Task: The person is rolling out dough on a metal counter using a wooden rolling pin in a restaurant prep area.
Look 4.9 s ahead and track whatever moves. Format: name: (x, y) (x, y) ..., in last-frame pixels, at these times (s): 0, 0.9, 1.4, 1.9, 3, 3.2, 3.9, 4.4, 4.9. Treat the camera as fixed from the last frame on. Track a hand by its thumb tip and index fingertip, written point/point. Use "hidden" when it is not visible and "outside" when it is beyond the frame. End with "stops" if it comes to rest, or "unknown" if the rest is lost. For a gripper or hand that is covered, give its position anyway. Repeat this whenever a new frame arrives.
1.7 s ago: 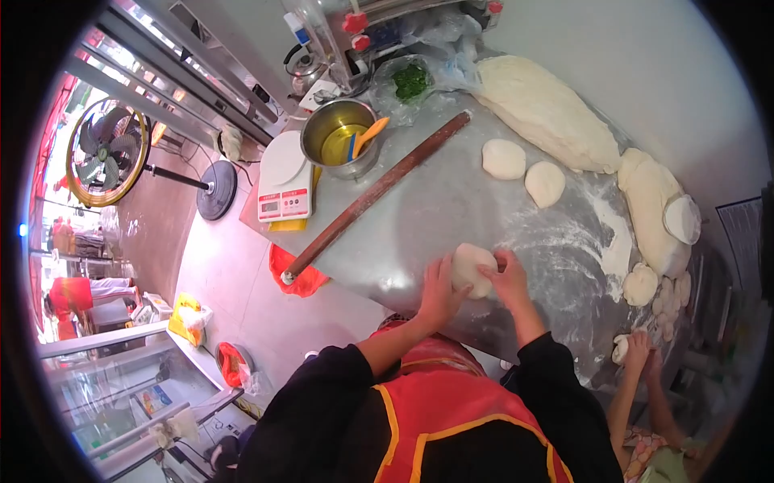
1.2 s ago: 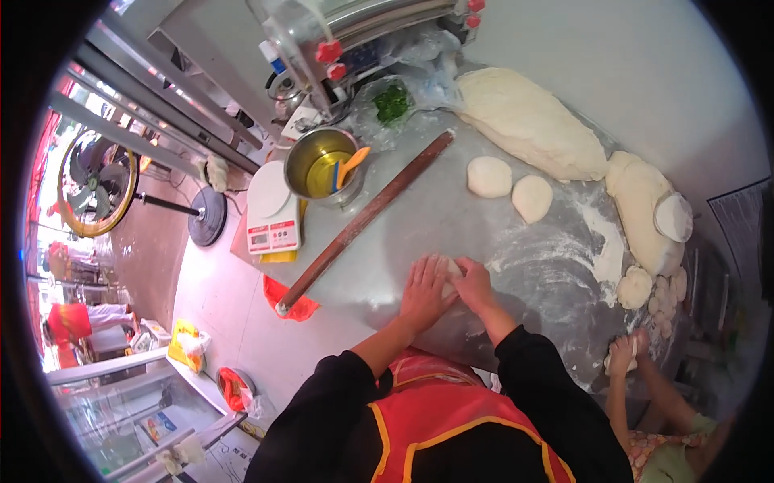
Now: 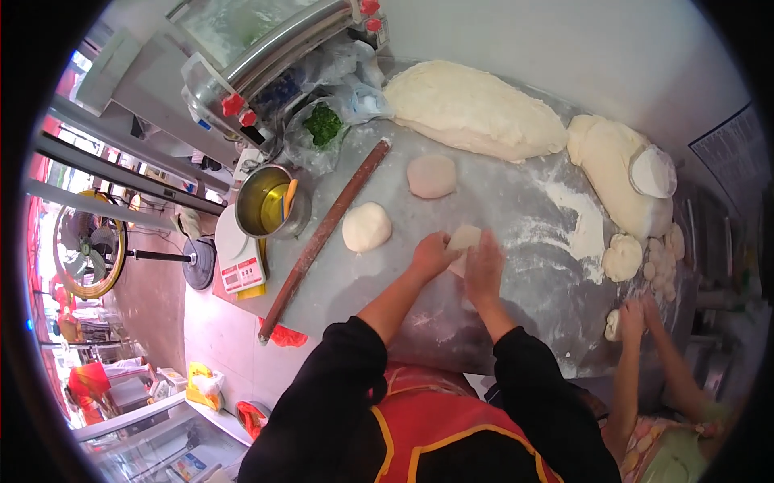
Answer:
wooden rolling pin: (321, 237) (321, 237) (321, 237) (321, 237) (321, 237) (321, 237) (321, 237) (311, 231) (384, 285)
round dough piece: (366, 227) (382, 163) stops
speckled round dough piece: (467, 250) (469, 207) (463, 207) (447, 277) (465, 284) (438, 280) (449, 259) (449, 263) (439, 273)
left hand: (455, 257)/(447, 240) (394, 188)/(382, 161) (469, 235)/(483, 219) (437, 281)/(422, 262) (471, 299)/(480, 271) (453, 292)/(449, 261) (333, 276)/(317, 258) (294, 275)/(284, 263) (336, 329)/(327, 320)
right hand: (466, 250)/(485, 229) (505, 218)/(524, 201) (495, 309)/(502, 284) (457, 279)/(467, 255) (494, 290)/(486, 287) (565, 269)/(574, 264) (505, 249)/(501, 235) (429, 277)/(427, 248) (458, 289)/(485, 258)

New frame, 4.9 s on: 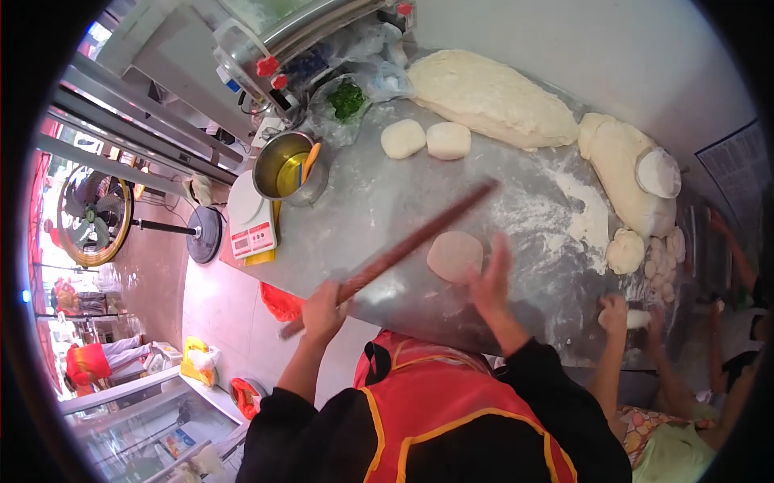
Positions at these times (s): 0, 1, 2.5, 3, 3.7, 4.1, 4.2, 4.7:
wooden rolling pin: (393, 257) (440, 260) (428, 266) (430, 278) (427, 235) (420, 252) (420, 265) (429, 272)
speckled round dough piece: (455, 256) (455, 256) (455, 256) (455, 256) (455, 256) (444, 236) (430, 252) (440, 254)
left hand: (341, 299)/(332, 289) (394, 283)/(373, 252) (390, 267)/(375, 239) (394, 296)/(375, 266) (396, 218)/(373, 195) (403, 267)/(403, 253) (407, 278)/(406, 264) (387, 293)/(379, 273)
right hand: (466, 265)/(495, 235) (508, 262)/(515, 232) (498, 240)/(504, 213) (502, 274)/(507, 245) (503, 198)/(511, 178) (451, 207)/(451, 195) (428, 226)/(428, 215) (499, 265)/(501, 241)

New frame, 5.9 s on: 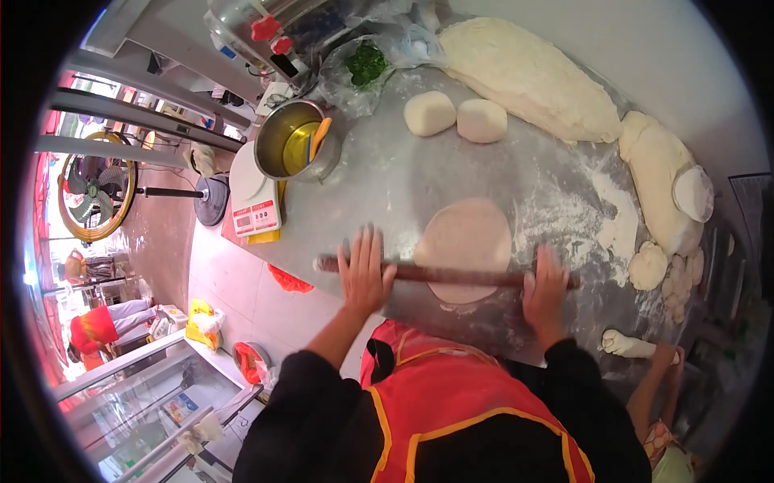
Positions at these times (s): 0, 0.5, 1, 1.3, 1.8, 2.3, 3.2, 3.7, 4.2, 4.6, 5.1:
wooden rolling pin: (447, 275) (443, 272) (440, 297) (438, 287) (456, 203) (459, 242) (453, 273) (440, 298) (446, 274) (461, 189) (456, 250)
speckled round dough piece: (464, 251) (464, 251) (421, 260) (455, 248) (469, 234) (469, 234) (469, 234) (429, 252) (464, 230) stops
left hand: (393, 268)/(374, 235) (391, 276)/(376, 241) (394, 311)/(395, 295) (393, 298)/(395, 282) (406, 162)/(391, 127) (400, 215)/(384, 184) (391, 275)/(381, 243) (391, 313)/(391, 299) (393, 289)/(392, 270) (416, 142)/(397, 107) (397, 226)/(383, 194)
right hand: (528, 277)/(543, 251) (521, 284)/(534, 259) (393, 240)/(390, 232) (489, 227)/(503, 222) (534, 167)/(548, 140) (539, 215)/(545, 191) (520, 269)/(535, 243) (397, 243)/(392, 228) (524, 261)/(534, 246) (545, 156)/(560, 131) (539, 242)/(551, 218)

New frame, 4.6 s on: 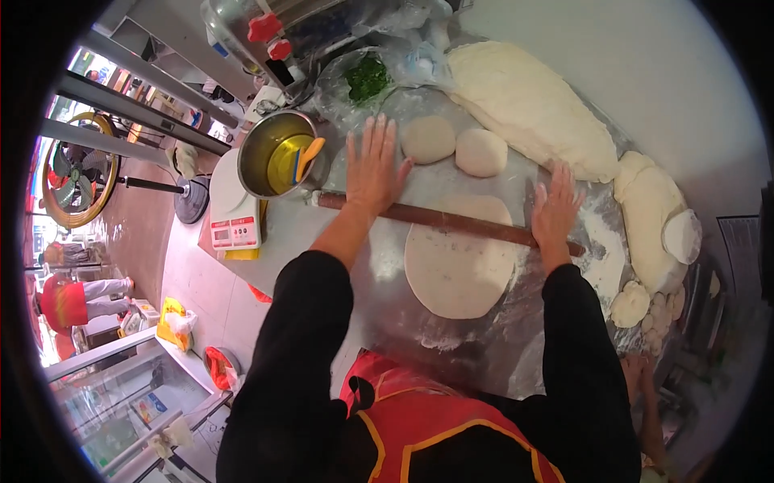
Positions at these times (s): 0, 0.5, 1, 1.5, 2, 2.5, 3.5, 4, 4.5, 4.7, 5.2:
wooden rolling pin: (450, 221) (442, 273) (432, 308) (411, 284) (395, 306) (459, 285) (488, 287) (431, 202) (434, 197) (412, 190) (443, 207)
left hand: (408, 168)/(392, 128) (381, 253)/(368, 219) (348, 344)/(347, 331) (348, 370)/(335, 367) (349, 382)/(343, 371) (405, 375)/(390, 368) (536, 260)/(547, 217) (446, 265)/(449, 233) (125, 249)/(102, 248) unknown
right hand: (538, 192)/(556, 168) (524, 278)/(538, 255) (507, 313)/(505, 289) (386, 238)/(374, 206) (388, 270)/(369, 239) (471, 271)/(465, 245) (483, 340)/(492, 334) (358, 217)/(362, 200) (312, 234)/(314, 216) (288, 230)/(287, 213) (364, 246)/(365, 228)

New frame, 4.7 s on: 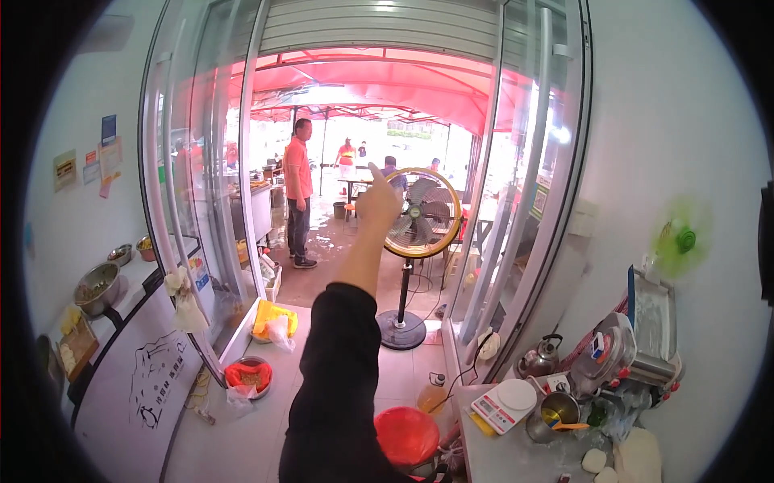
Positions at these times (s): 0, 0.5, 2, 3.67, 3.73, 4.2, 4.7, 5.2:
wooden rolling pin: (564, 479) outside outside hidden hidden hidden hidden hidden
left hand: (400, 192)/(369, 165) outside outside outside outside unknown
right hand: (514, 444)/(524, 437) outside/(529, 479) outside unknown

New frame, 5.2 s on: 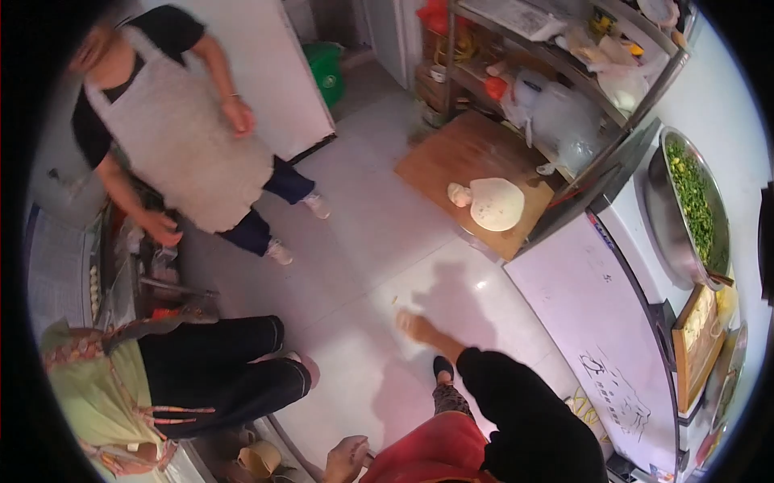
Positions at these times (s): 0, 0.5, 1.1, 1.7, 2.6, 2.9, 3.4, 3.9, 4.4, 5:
wooden rolling pin: (176, 438) (176, 438) (176, 438) (176, 438) (176, 438) (169, 444) (176, 474) (176, 474) (176, 474) (178, 465)
left hand: (367, 445)/(360, 433) outside outside outside outside outside outside outside outside outside
right hand: (395, 319)/(389, 309) outside/(289, 475) (192, 477)/(181, 466) outside/(187, 481) (181, 467)/(169, 461) (179, 439)/(169, 432) (166, 441)/(157, 431) (194, 479)/(194, 480) outside (182, 457)/(172, 450)

